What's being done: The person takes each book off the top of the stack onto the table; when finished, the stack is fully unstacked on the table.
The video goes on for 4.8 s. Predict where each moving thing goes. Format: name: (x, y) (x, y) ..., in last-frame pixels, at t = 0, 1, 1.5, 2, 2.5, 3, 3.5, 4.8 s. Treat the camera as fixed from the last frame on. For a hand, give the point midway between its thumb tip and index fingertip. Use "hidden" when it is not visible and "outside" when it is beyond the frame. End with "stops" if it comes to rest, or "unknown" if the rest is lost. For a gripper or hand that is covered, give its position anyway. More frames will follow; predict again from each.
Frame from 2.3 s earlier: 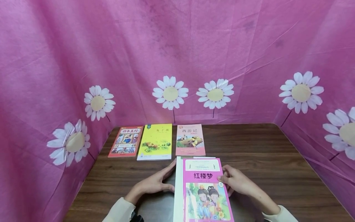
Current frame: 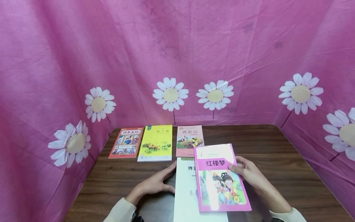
magenta Dream of the Red Chamber book: (221, 176) (232, 145) (233, 137) (231, 135) (227, 138) (226, 141) stops
white Fu Lei's Letters book: (191, 191) (191, 191) (191, 191) (191, 191) (191, 191) (191, 191) (191, 191) (200, 191)
right hand: (233, 164) (247, 137) (247, 129) (245, 127) (241, 132) (240, 137) (241, 136) (216, 177)

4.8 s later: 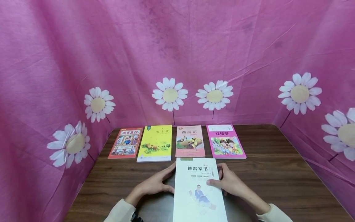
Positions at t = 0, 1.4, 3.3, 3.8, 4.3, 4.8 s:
white Fu Lei's Letters book: (199, 191) (212, 187) (272, 138) (264, 141) stops
right hand: (216, 177) (231, 172) (293, 127) (286, 132) (284, 136) (280, 138)

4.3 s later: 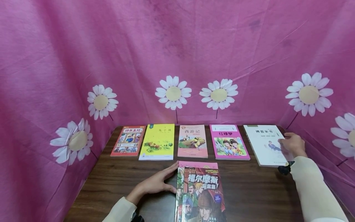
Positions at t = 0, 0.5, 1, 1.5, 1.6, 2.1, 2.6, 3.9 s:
dark red Sherlock Holmes book: (200, 196) (200, 196) (200, 196) (200, 196) (200, 196) (200, 196) (200, 197) (216, 190)
right hand: (290, 139) (286, 140) (281, 136) (261, 135) (258, 137) (238, 157) (223, 180) (228, 176)

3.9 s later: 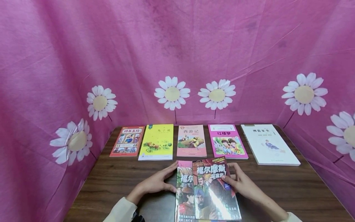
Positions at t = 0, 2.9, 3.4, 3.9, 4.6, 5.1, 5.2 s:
dark red Sherlock Holmes book: (215, 188) hidden hidden (292, 194) stops
dark green Sherlock Holmes book: (186, 195) (186, 195) (186, 195) (186, 195) (186, 195) (186, 195) (196, 195)

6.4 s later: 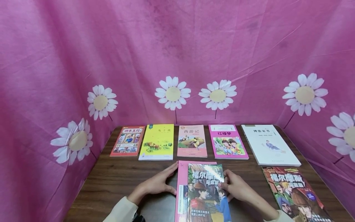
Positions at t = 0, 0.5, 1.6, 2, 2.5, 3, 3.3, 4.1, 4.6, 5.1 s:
dark green Sherlock Holmes book: (208, 193) (214, 193) (248, 186) (250, 189) (246, 193) stops
pink Tom Sawyer book: (183, 191) (183, 191) (183, 191) (183, 191) (183, 191) (183, 191) (183, 191) (200, 192) (197, 191) (185, 185)
right hand: (224, 183) (226, 184) (261, 174) (264, 178) (260, 179) (260, 185) (260, 182) (222, 183) (219, 181) (210, 186)

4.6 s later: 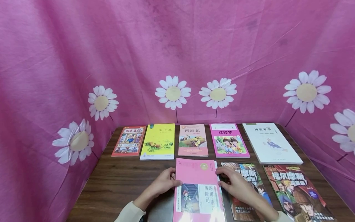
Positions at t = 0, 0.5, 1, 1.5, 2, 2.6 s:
pink Tom Sawyer book: (198, 191) (186, 185) (174, 176) (163, 174) (149, 178) hidden
left hand: (183, 180) (174, 171) (164, 162) (155, 158) (142, 162) unknown
right hand: (220, 180) (211, 185) (208, 188) unknown

